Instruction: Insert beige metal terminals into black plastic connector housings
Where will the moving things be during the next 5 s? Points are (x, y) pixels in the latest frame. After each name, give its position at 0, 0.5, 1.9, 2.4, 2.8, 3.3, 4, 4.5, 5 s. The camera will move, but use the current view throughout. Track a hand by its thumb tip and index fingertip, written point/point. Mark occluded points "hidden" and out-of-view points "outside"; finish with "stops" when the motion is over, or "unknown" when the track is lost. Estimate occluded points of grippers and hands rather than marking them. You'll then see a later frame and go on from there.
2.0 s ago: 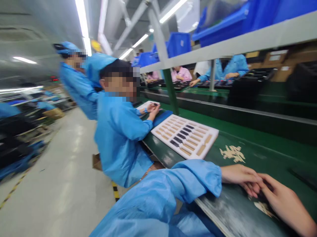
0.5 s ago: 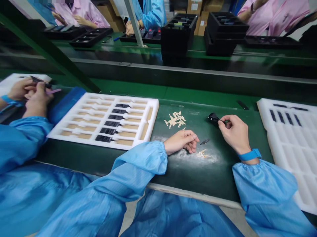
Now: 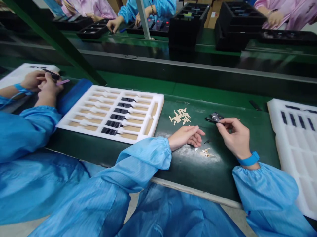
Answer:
black plastic connector housing: hidden (199, 124) (195, 127) (193, 125) (195, 129) (194, 129) (193, 126) (195, 130) (197, 130)
small black and gold flex strip: (206, 142) (209, 140) (204, 135) (201, 131) (201, 133) (200, 133) (204, 131) stops
left hand: (202, 124)/(204, 134) (195, 124)/(196, 124) (204, 131)/(201, 134) (200, 130)/(197, 129) (199, 133)/(196, 134) (198, 132)/(195, 133) (201, 129)/(202, 127) (199, 133)/(198, 132) (199, 134)/(199, 133)
right hand: (219, 124)/(219, 123) (210, 138)/(211, 136) (205, 135)/(205, 135) (200, 135)/(200, 136) (201, 134)/(201, 135) (201, 134)/(201, 136) (205, 133)/(205, 135) (204, 133)/(203, 133) (204, 133)/(202, 134)

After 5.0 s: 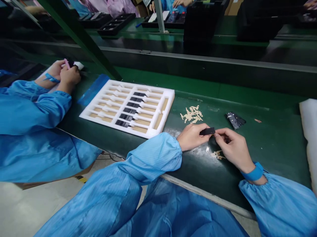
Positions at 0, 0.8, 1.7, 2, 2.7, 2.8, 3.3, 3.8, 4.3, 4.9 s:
black plastic connector housing: (207, 132) (183, 107) (196, 117) (195, 116) (197, 117) (199, 119) (201, 122) (202, 125) (206, 126) (212, 130)
small black and gold flex strip: (214, 134) (193, 104) (205, 118) (203, 117) (204, 118) (206, 121) (216, 135) hidden hidden (217, 130)
left hand: (209, 136)/(210, 134) (190, 106)/(190, 108) (203, 120)/(201, 121) (202, 117)/(199, 119) (203, 118)/(201, 121) (204, 122)/(203, 123) (209, 140)/(214, 138) (208, 126)/(207, 129) (208, 131)/(212, 130) (213, 138)/(215, 133)
right hand: (215, 135)/(213, 136) (220, 128)/(219, 127) (220, 128)/(220, 128) (215, 134)/(209, 127) (215, 136)/(214, 125) (218, 132)/(216, 129) (216, 132)/(219, 139) (228, 124)/(226, 128) (218, 131)/(221, 132) (216, 132)/(218, 132)

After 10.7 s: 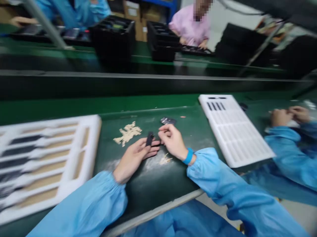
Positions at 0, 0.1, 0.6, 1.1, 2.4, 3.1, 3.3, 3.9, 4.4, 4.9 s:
black plastic connector housing: (150, 140) (149, 140) (151, 140) (149, 143) (152, 143) stops
right hand: (158, 132)/(160, 130) (172, 120)/(169, 118) (179, 110)/(178, 118) (154, 137)/(156, 134) (156, 141)/(156, 139) (156, 144)/(158, 143) (156, 143)/(159, 143) (156, 144)/(159, 144) (162, 136)/(164, 132) (157, 141)/(160, 140)

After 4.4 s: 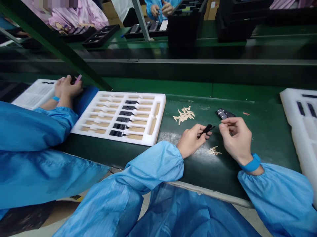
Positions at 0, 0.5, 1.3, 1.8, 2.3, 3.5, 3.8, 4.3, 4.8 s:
left hand: (205, 135)/(208, 131) (209, 134)/(208, 130) (209, 135)/(209, 132) (208, 136)/(209, 132) (211, 133)/(208, 132) (210, 129)/(209, 131) (209, 130)/(207, 131) (209, 129)/(207, 130) (215, 129)/(205, 126)
right hand: (219, 125)/(222, 122) (213, 128)/(214, 129) (211, 128)/(215, 130) (210, 128)/(215, 130) (214, 126)/(216, 126) (213, 128)/(215, 129) (214, 130)/(215, 130) (213, 131)/(214, 129) (217, 124)/(217, 124)

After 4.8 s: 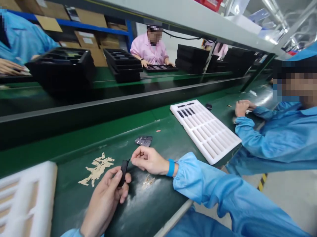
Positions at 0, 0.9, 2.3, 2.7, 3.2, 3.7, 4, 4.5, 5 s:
left hand: (127, 170)/(124, 169) (125, 173)/(124, 169) (122, 173)/(123, 170) (121, 177)/(125, 170) (123, 176)/(126, 172) (123, 176)/(125, 173) (121, 176)/(124, 173) (124, 179)/(127, 176) (121, 176)/(126, 171)
right hand: (126, 165)/(133, 160) (125, 173)/(132, 166) (133, 162)/(134, 160) (133, 162)/(134, 160) (131, 163)/(136, 163) (131, 163)/(136, 163) (130, 161)/(129, 162) (127, 166)/(126, 174) (126, 172)/(123, 168)

